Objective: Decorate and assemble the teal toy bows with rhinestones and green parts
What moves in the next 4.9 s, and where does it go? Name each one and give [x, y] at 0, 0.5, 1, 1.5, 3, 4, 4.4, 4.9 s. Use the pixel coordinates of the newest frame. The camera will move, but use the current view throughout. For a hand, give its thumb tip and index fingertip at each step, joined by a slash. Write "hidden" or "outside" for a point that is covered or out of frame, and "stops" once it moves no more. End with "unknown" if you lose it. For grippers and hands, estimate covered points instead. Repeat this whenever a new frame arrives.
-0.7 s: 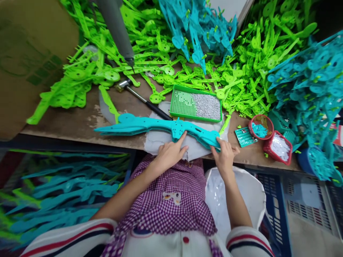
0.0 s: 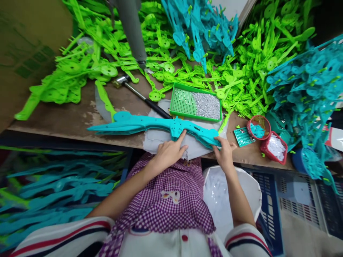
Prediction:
gray electric screwdriver: [132, 27] [132, 27] [132, 27] [132, 27] [132, 27] [132, 27] [177, 35] [188, 51]
left hand: [187, 146]/[182, 129] [187, 147]/[183, 130] [184, 150]/[184, 135] [118, 139]/[117, 128] [162, 132]/[163, 125] [164, 131]/[170, 123] stops
right hand: [216, 144]/[214, 138] [213, 148]/[213, 142] [189, 133]/[186, 127] [194, 135]/[191, 128] [182, 141]/[179, 129] [168, 79]/[182, 55] [164, 44]/[168, 50] [181, 56]/[179, 66]

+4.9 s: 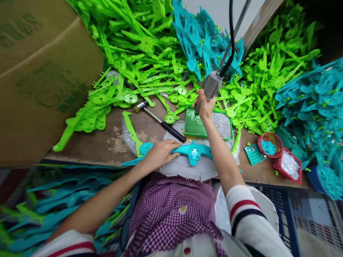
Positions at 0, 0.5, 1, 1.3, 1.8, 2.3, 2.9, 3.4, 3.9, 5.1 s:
gray electric screwdriver: [209, 89] [209, 90] [226, 121] [216, 124] [209, 126] [217, 95] [223, 96] [234, 148] [226, 160] [191, 92]
left hand: [180, 153]/[184, 145] [179, 153]/[185, 144] [180, 153]/[185, 145] [180, 153]/[184, 144] [180, 153]/[184, 146] [180, 152]/[185, 145] [181, 152]/[185, 144] [181, 152]/[185, 144] [181, 153]/[185, 144] [209, 119]/[199, 114]
right hand: [199, 88]/[196, 94] [200, 89]/[195, 95] [216, 126]/[205, 121] [201, 129]/[196, 128] [198, 134]/[192, 134] [209, 96]/[203, 101] [216, 95]/[207, 96] [222, 159]/[209, 148] [212, 172]/[205, 159] [263, 142]/[264, 141]

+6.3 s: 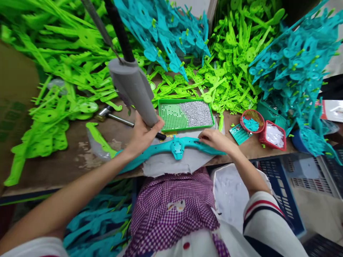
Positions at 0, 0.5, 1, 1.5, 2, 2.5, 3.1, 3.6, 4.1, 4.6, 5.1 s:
gray electric screwdriver: [134, 91] [117, 89] [119, 91] [119, 92] [119, 92] [122, 90] [124, 89] [176, 79] [188, 84] [186, 84] [222, 99]
small teal plastic cover: [200, 140] [195, 140] [193, 141] [193, 141] [197, 142] [198, 143] hidden hidden hidden hidden hidden
left hand: [164, 123]/[154, 113] [154, 122]/[143, 116] stops
right hand: [201, 140]/[199, 140] [193, 140]/[196, 140] [192, 142]/[195, 141] [193, 142]/[194, 143] [196, 143]/[198, 145] [197, 144]/[198, 140] [140, 104]/[142, 81] [161, 84]/[167, 88] [175, 83]/[174, 90] [174, 84]/[174, 90] [210, 98]/[197, 101]

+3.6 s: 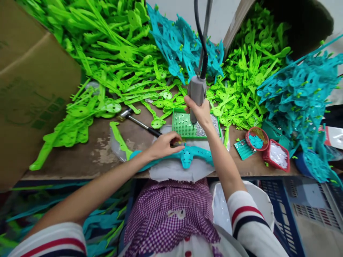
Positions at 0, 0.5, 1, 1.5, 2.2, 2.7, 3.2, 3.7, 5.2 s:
gray electric screwdriver: [197, 96] [204, 100] [203, 100] [235, 117] [230, 134] [229, 132] [234, 132] [233, 131] [222, 133]
left hand: [184, 148]/[181, 141] [178, 160]/[182, 150] [178, 160]/[183, 149] [178, 160]/[183, 149] [178, 160]/[183, 150] [178, 160]/[183, 150] [179, 159]/[183, 148] [198, 151]/[198, 150] [176, 159]/[178, 150]
right hand: [184, 99]/[187, 102] [194, 99]/[191, 103] [193, 99]/[190, 103] [226, 116]/[211, 116] [226, 140]/[209, 136] [223, 139]/[210, 136] [228, 141]/[213, 135] [225, 140]/[208, 133] [209, 140]/[206, 140]

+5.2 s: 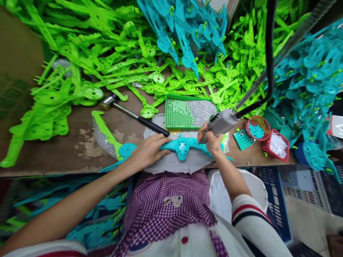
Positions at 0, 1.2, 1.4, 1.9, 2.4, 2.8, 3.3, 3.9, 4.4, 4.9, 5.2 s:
teal toy bow with green arms: [182, 147] [183, 144] [183, 144] [183, 146] [184, 146] [180, 147] [172, 147] [184, 147] [185, 146] [181, 143] [179, 147]
gray electric screwdriver: [221, 124] [207, 89] [227, 90] [224, 120] [218, 121] [235, 129] [177, 118] [193, 78] [191, 79] [150, 107] [126, 115]
left hand: [170, 150]/[173, 141] [173, 149]/[176, 138] [173, 149]/[176, 137] [173, 149]/[175, 138] [173, 149]/[175, 139] [148, 140]/[143, 126] [119, 149]/[121, 148] [134, 149]/[134, 145] [134, 148]/[133, 141] [133, 147]/[133, 142] [131, 148]/[129, 141]
right hand: [205, 132]/[202, 132] [196, 87]/[193, 92] [216, 95]/[203, 95] [211, 127]/[202, 122] [205, 129]/[200, 128] [217, 135]/[210, 123] [158, 126]/[157, 108] [182, 80]/[179, 87] [179, 81]/[177, 87] [135, 120]/[124, 113] [100, 132]/[106, 133]

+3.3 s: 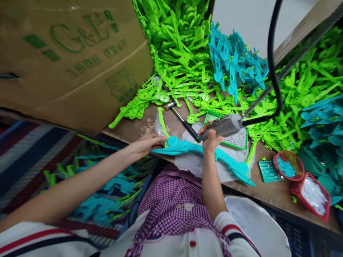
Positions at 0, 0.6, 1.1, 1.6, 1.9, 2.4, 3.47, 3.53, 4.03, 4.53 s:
teal toy bow with green arms: [203, 151] [212, 154] [213, 154] [211, 150] [209, 152] stops
gray electric screwdriver: [223, 127] [240, 102] [236, 103] [210, 115] [191, 116] [181, 118] [227, 94] [228, 94] [245, 108] [178, 127]
left hand: [170, 138]/[168, 138] [177, 141]/[175, 140] [178, 141]/[175, 136] [178, 140]/[177, 137] [177, 140]/[175, 135] [175, 140]/[174, 135] [162, 153]/[161, 151] [162, 153]/[162, 151] [162, 151]/[160, 148] [162, 150]/[161, 148]
right hand: [211, 128]/[208, 117] [231, 102]/[225, 106] [227, 102]/[223, 106] [202, 120]/[190, 114] [177, 121]/[173, 124] [160, 130]/[167, 132] [219, 93]/[214, 99] [218, 94]/[214, 99] [229, 109]/[214, 107] [154, 139]/[158, 137]

